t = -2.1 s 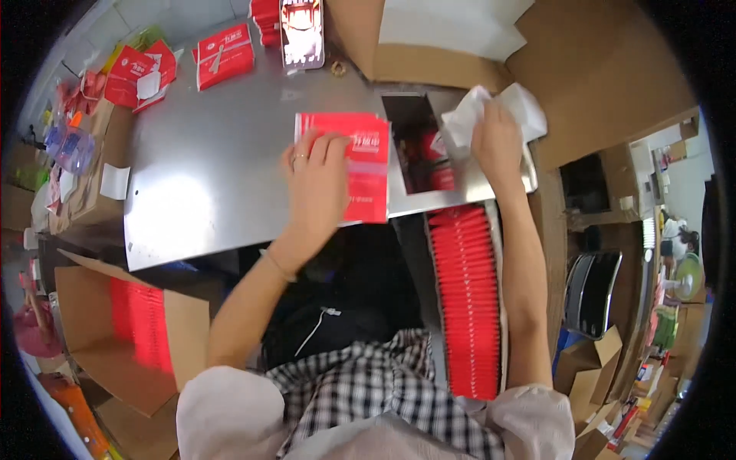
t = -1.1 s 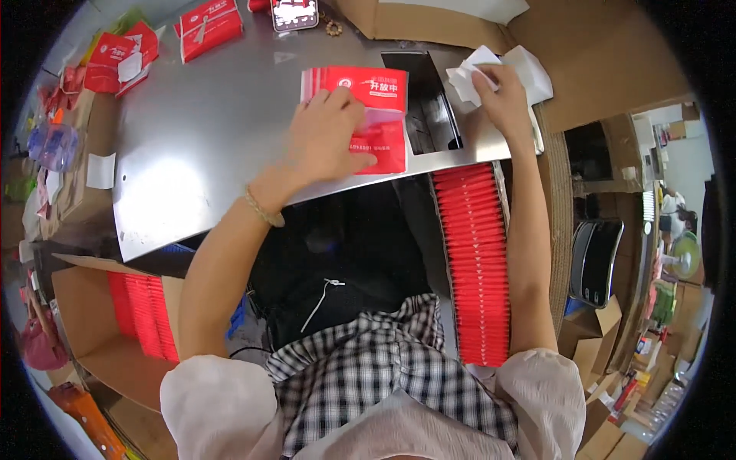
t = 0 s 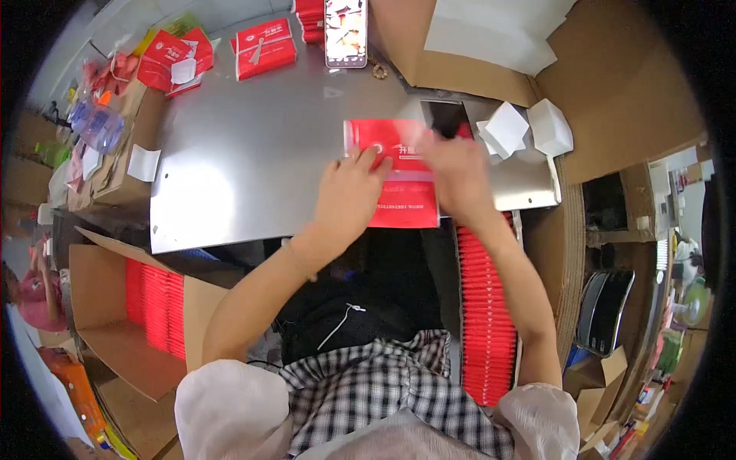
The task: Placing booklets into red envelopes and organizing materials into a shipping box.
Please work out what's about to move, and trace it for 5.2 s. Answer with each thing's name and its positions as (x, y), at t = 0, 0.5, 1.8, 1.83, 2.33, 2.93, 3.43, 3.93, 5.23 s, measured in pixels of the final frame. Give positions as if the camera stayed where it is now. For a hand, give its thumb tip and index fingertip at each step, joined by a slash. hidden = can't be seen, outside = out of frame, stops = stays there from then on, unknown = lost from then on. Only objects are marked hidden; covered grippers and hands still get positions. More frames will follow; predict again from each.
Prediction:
red envelope: hidden hidden hidden hidden hidden hidden (408, 150) (405, 169) hidden
folded white paper: (412, 124) (391, 188) hidden hidden hidden hidden hidden hidden hidden
folded white paper: hidden hidden hidden hidden hidden (501, 128) (500, 125) (418, 165) hidden
folded white paper: hidden hidden hidden hidden hidden hidden hidden (507, 127) (383, 168)
left hand: (372, 177)/(384, 163) (376, 168)/(382, 157) (397, 201)/(388, 158) (395, 200)/(386, 160) (389, 173)/(397, 151) (397, 199)/(399, 187) (402, 187)/(400, 152) (403, 192)/(396, 162) (387, 207)/(392, 196)
right hand: (456, 160)/(442, 136) (417, 188)/(395, 166) (428, 170)/(423, 166) (435, 166)/(429, 162) (502, 128)/(504, 112) (421, 181)/(400, 155) (503, 126)/(506, 116) (452, 153)/(449, 147) (405, 182)/(393, 155)

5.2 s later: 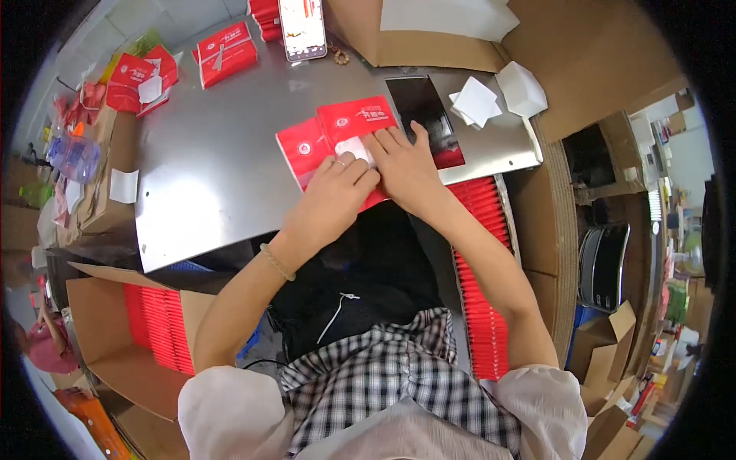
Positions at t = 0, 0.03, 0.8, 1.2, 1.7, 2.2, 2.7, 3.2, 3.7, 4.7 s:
stack of folded white paper: (521, 90) (521, 90) (521, 90) (521, 90) (512, 85) (511, 85) (480, 103) (473, 98) stops
red envelope: hidden hidden (363, 144) (365, 154) (400, 144) hidden hidden hidden hidden hidden
red envelope: hidden hidden (303, 161) (303, 161) (303, 161) (303, 161) (303, 161) (303, 161) (368, 158) (372, 144)
folded white paper: (476, 100) (476, 100) (459, 71) (367, 158) hidden hidden hidden hidden hidden hidden
folded white paper: hidden hidden hidden (477, 102) (477, 102) (477, 102) (457, 195) (401, 184) (363, 175) (380, 134)
left hand: (364, 189)/(367, 178) (366, 191)/(369, 179) (368, 187)/(358, 142) (359, 190)/(348, 160) (420, 148)/(417, 121) (427, 142)/(419, 97) (452, 198)/(455, 177) (395, 159)/(406, 153) (351, 161)/(354, 153) (372, 173)/(364, 162)
right hand: (379, 162)/(363, 137) (377, 161)/(362, 138) (462, 82)/(467, 65) (402, 145)/(396, 146) (530, 90)/(527, 58) (521, 102)/(516, 68) (492, 116)/(494, 101) (412, 165)/(412, 150) (384, 171)/(369, 158) (477, 115)/(479, 100)

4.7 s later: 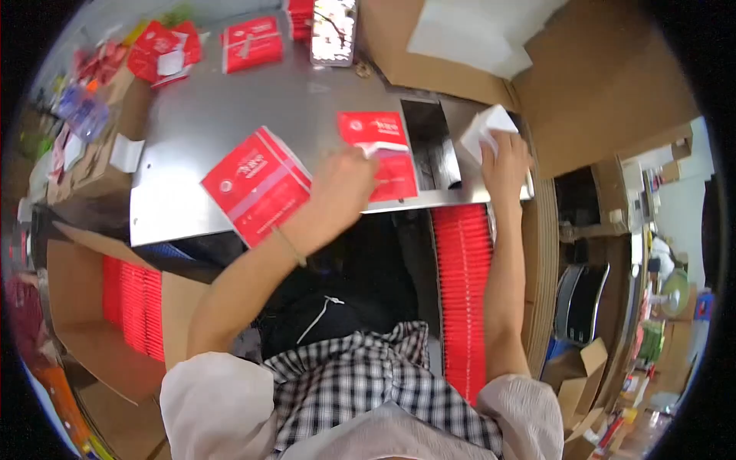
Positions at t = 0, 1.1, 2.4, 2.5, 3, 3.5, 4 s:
red envelope: hidden hidden (363, 149) (364, 150) (362, 154) (397, 128) hidden
folded white paper: hidden hidden (473, 114) (471, 116) (402, 99) hidden hidden
folded white paper: hidden hidden hidden hidden hidden (467, 113) (432, 106)
left hand: (370, 184)/(364, 172) (383, 186)/(388, 160) (360, 187)/(356, 146) (362, 187)/(358, 146) (362, 191)/(355, 150) (402, 169)/(397, 138) (341, 168)/(345, 158)
right hand: (475, 142)/(478, 128) (481, 134)/(479, 126) (466, 124)/(467, 116) (467, 124)/(468, 116) (440, 114)/(446, 97) (461, 125)/(468, 113) (439, 128)/(442, 105)

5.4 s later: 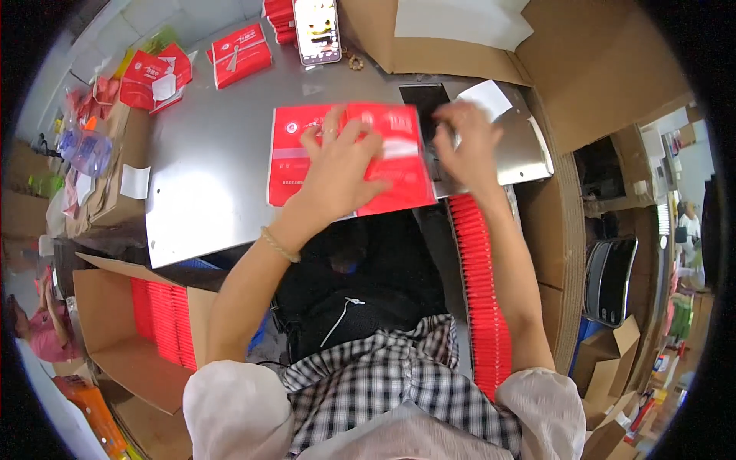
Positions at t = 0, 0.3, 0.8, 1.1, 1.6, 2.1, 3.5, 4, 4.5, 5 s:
red envelope: (389, 159) (436, 145) hidden hidden hidden hidden hidden hidden hidden hidden
red envelope: hidden (376, 156) (376, 156) (376, 156) (376, 153) (373, 142) hidden hidden hidden hidden
red envelope: hidden hidden hidden hidden hidden hidden (391, 158) (384, 159) (372, 109) (432, 147)
red envelope: hidden hidden hidden hidden hidden hidden hidden hidden (393, 169) (382, 156)
folded white paper: hidden (480, 108) (473, 98) (476, 106) (475, 96) (385, 148) hidden hidden hidden hidden
folded white paper: hidden hidden hidden hidden hidden hidden hidden hidden (473, 89) (473, 108)
left hand: (388, 181)/(380, 152) (419, 172)/(414, 143) (370, 165)/(365, 143) (364, 161)/(361, 139) (365, 160)/(364, 144) (371, 177)/(375, 168) (368, 191)/(373, 147) (370, 198)/(372, 155) (393, 162)/(387, 135) (368, 177)/(369, 148)
right hand: (441, 132)/(439, 125) (480, 111)/(479, 105) (474, 106)/(474, 97) (479, 110)/(483, 103) (476, 107)/(471, 79) (396, 165)/(375, 146) (410, 110)/(408, 109) (399, 128)/(400, 123) (458, 105)/(466, 92) (478, 110)/(475, 105)

